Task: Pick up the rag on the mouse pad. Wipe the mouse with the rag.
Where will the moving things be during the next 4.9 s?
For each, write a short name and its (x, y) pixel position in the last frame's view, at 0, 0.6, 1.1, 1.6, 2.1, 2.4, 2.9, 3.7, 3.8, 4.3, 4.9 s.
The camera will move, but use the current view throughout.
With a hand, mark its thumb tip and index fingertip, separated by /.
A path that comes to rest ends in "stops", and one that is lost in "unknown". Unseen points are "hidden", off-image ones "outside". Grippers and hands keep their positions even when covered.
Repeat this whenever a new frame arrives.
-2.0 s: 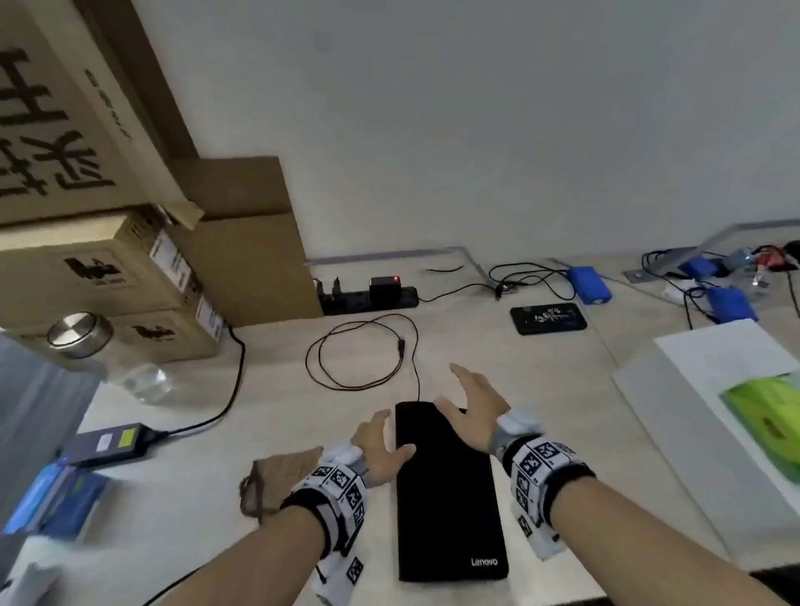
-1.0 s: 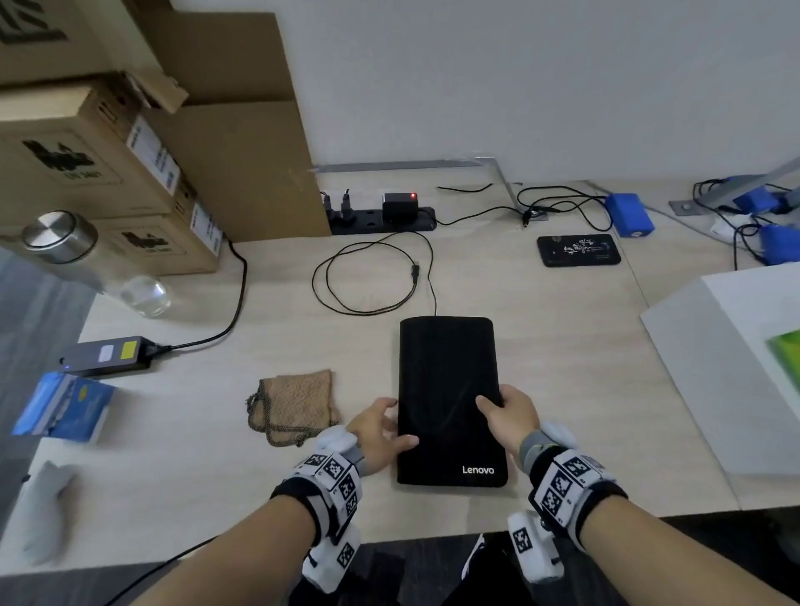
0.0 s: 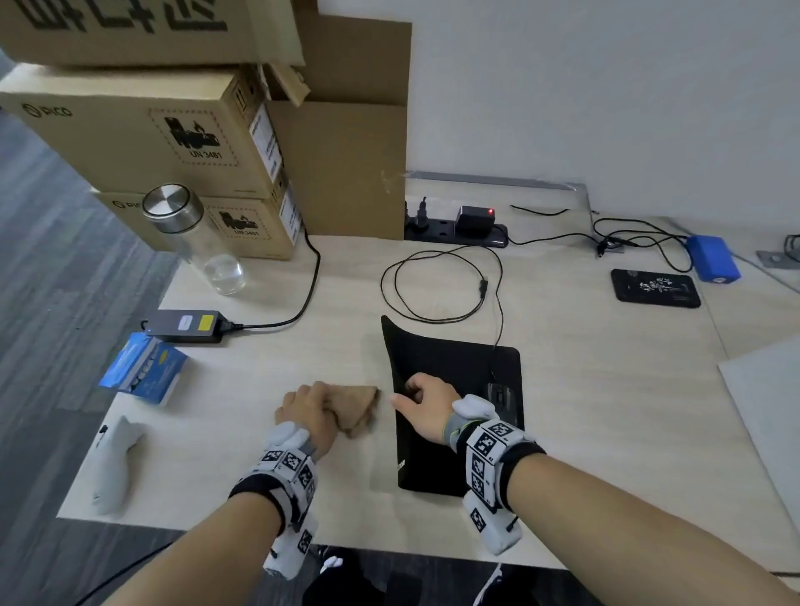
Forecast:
brown knitted rag: (342, 407) (448, 347) (536, 400) (572, 433) (563, 401) (520, 338) (504, 325) (511, 312) (511, 310) (521, 307) (532, 306)
black wired mouse: (501, 402) (501, 402) (505, 407) (509, 410) (497, 377) (498, 356) (496, 359) (497, 344) (497, 344) (504, 341) (511, 341)
left hand: (323, 411)/(328, 399) (430, 336)/(452, 332) (503, 396)/(507, 411) (531, 442)/(478, 393) (506, 403)/(476, 348) (511, 379)/(496, 337) (518, 379)/(493, 332) (516, 366)/(487, 317) (517, 365)/(489, 316) (519, 371)/(491, 311) (523, 372)/(499, 309)
right hand: (392, 395)/(403, 395) (472, 344)/(470, 345) (548, 388)/(542, 388) (571, 419)/(570, 420) (553, 386)/(554, 386) (510, 372)/(502, 367) (504, 344)/(506, 332) (510, 329)/(515, 324) (506, 332)/(512, 328) (515, 314)/(519, 312) (513, 323)/(518, 319)

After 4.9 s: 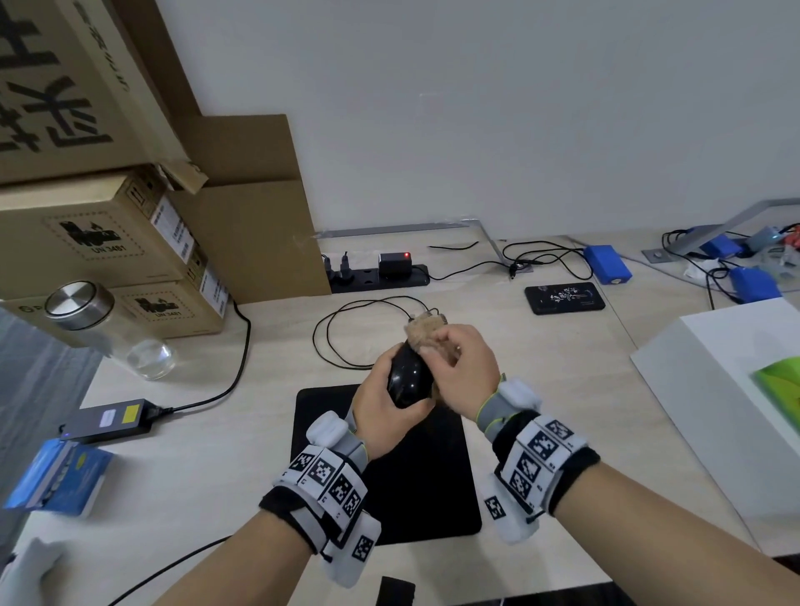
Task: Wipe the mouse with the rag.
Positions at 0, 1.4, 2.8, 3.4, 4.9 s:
brown knitted rag: (429, 337) (428, 357) (408, 366) (409, 361) (442, 366)
black wired mouse: (410, 374) (401, 379) (396, 400) (401, 400) (413, 383)
left hand: (434, 400)/(406, 345) (387, 359)/(418, 369) (393, 353)/(422, 373) (391, 349)/(420, 359) (411, 369)/(433, 344)
right hand: (418, 356)/(422, 351) (432, 351)/(424, 334) (408, 381)/(402, 363) (412, 388)/(412, 361) (440, 364)/(441, 346)

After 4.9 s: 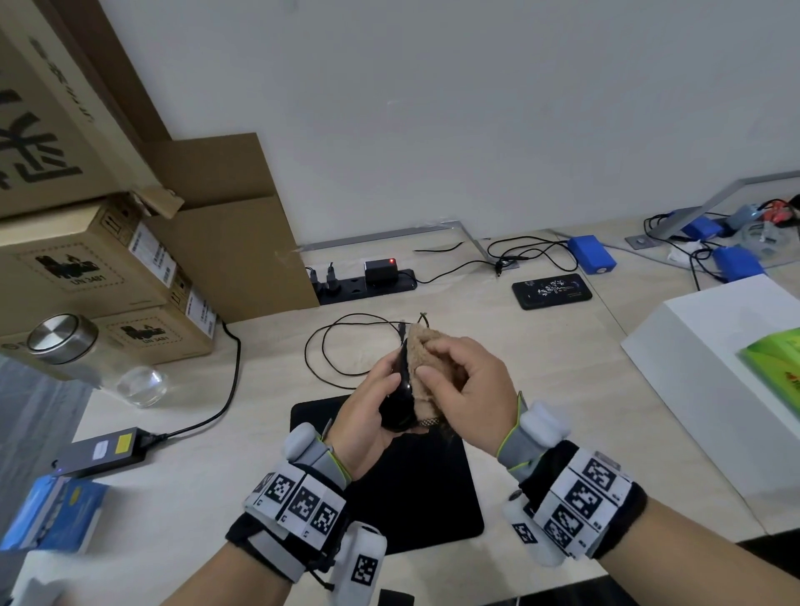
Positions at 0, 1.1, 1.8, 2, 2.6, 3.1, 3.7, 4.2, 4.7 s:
brown knitted rag: (426, 371) (440, 366) (446, 358) (437, 360) (432, 362) (443, 361) (434, 364) (449, 361) (444, 357)
black wired mouse: (400, 390) (410, 383) (407, 362) (403, 366) (402, 375) (405, 367) (400, 375) (405, 367) (409, 369)
left hand: (397, 376)/(417, 350) (399, 380)/(417, 348) (418, 386)/(414, 332) (419, 385)/(416, 332) (422, 389)/(416, 336) (404, 385)/(417, 340) (419, 387)/(417, 335) (400, 370)/(420, 347) (407, 378)/(415, 339)
right hand: (424, 369)/(424, 351) (433, 351)/(438, 340) (442, 351)/(449, 333) (430, 358)/(435, 341) (426, 362)/(429, 346) (443, 353)/(444, 339) (428, 362)/(427, 348) (442, 355)/(446, 340) (439, 354)/(441, 342)

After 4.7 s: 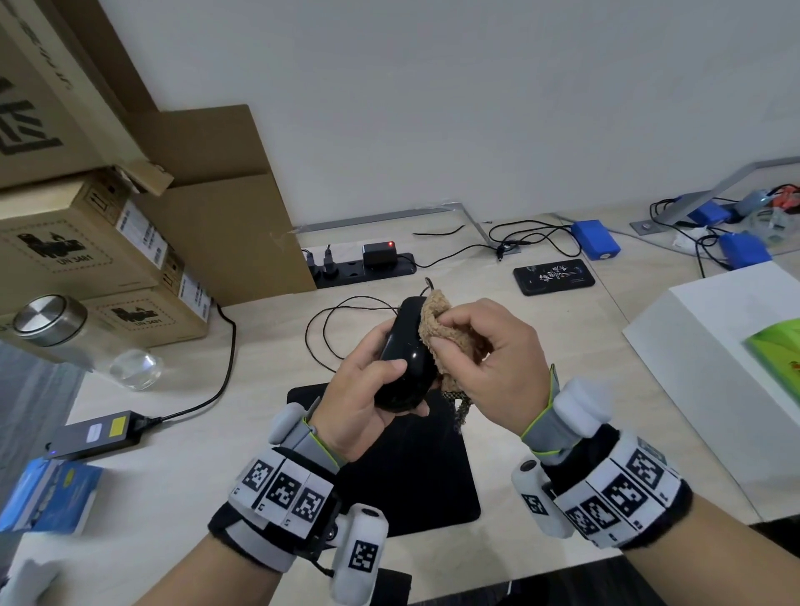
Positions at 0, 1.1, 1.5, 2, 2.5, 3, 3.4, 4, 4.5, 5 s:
brown knitted rag: (444, 342) (453, 343) (451, 336) (450, 340) (451, 338) (444, 344) (465, 318) (448, 327) (408, 345) (405, 353)
black wired mouse: (408, 355) (409, 352) (412, 352) (412, 351) (407, 348) (401, 349) (408, 345) (419, 358) (393, 377) (388, 378)
left hand: (406, 363)/(413, 324) (424, 337)/(423, 332) (426, 342)/(426, 335) (428, 345)/(430, 331) (421, 342)/(420, 325) (421, 344)/(422, 326) (418, 339)/(417, 321) (423, 343)/(435, 324) (417, 378)/(407, 313) (411, 382)/(401, 313)
right hand: (439, 339)/(440, 326) (446, 323)/(451, 315) (443, 324)/(449, 317) (443, 324)/(451, 317) (447, 314)/(454, 310) (436, 329)/(445, 324) (467, 288)/(471, 288) (448, 316)/(441, 305) (408, 368)/(395, 350) (417, 353)/(403, 335)

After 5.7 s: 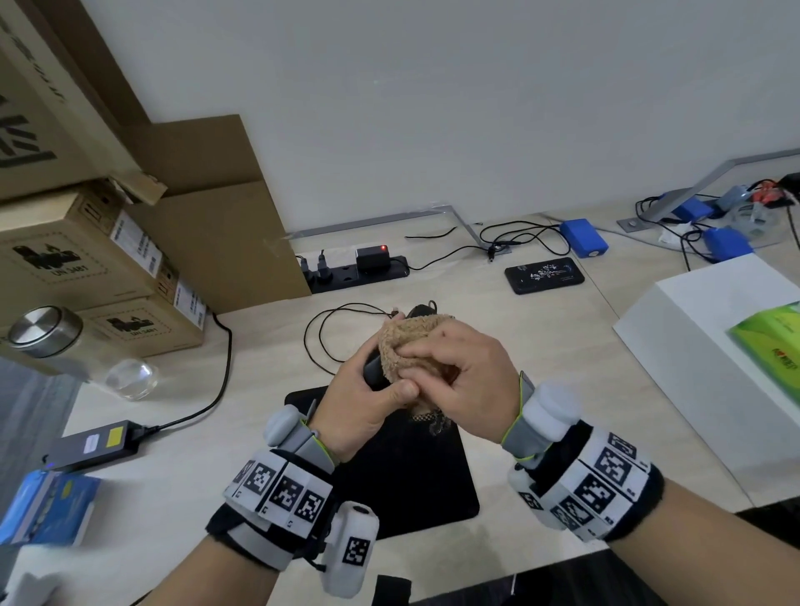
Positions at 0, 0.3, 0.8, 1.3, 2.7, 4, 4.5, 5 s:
brown knitted rag: (410, 352) (438, 334) (434, 338) (409, 348) (436, 316) (442, 326) (445, 334) (426, 327)
black wired mouse: (388, 360) (401, 358) (396, 346) (394, 331) (404, 357) (409, 354) (406, 353) (402, 348)
left hand: (422, 383)/(406, 323) (428, 386)/(412, 324) (381, 341)/(399, 316) (405, 341)/(398, 304) (384, 327)/(412, 344) (415, 355)/(407, 317) (397, 345)/(389, 305) (394, 326)/(409, 340)
right hand: (405, 368)/(399, 349) (437, 318)/(433, 304) (434, 322)/(432, 305) (412, 355)/(397, 348) (434, 315)/(431, 299) (438, 318)/(435, 309) (454, 308)/(450, 308) (430, 336)/(432, 300)

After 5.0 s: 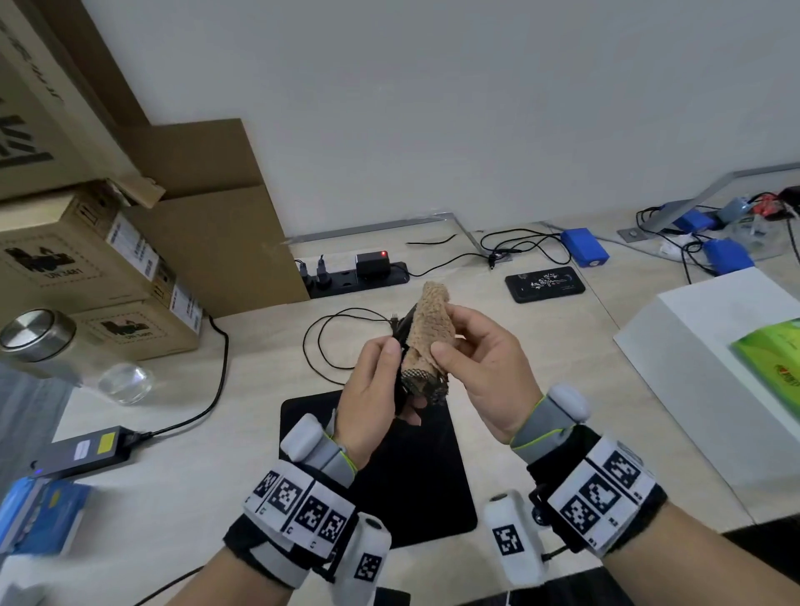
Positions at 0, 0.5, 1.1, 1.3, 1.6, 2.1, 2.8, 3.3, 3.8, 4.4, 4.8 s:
brown knitted rag: (428, 340) (417, 343) (393, 361) (428, 312) (388, 368) (407, 341) (453, 307) (393, 353) (408, 363) (473, 304) (434, 329)
black wired mouse: (402, 360) (398, 366) (398, 342) (409, 365) (403, 344) (394, 381) (401, 367) (390, 338) (411, 334) (428, 360) (418, 374)
left hand: (395, 337)/(410, 351) (378, 330)/(423, 351) (372, 328)/(414, 344) (379, 338)/(425, 363) (381, 337)/(412, 350) (380, 342)/(423, 367) (379, 334)/(434, 359) (380, 332)/(427, 349) (386, 328)/(438, 344) (409, 336)/(435, 362) (402, 341)/(420, 364)
right hand: (432, 349)/(434, 312) (417, 357)/(415, 329) (406, 364)/(397, 347) (429, 316)/(422, 303) (395, 374)/(385, 356) (401, 347)/(402, 333) (442, 312)/(448, 282) (391, 392)/(387, 372) (393, 400)/(398, 370) (469, 292)/(469, 292) (430, 346)/(436, 344)

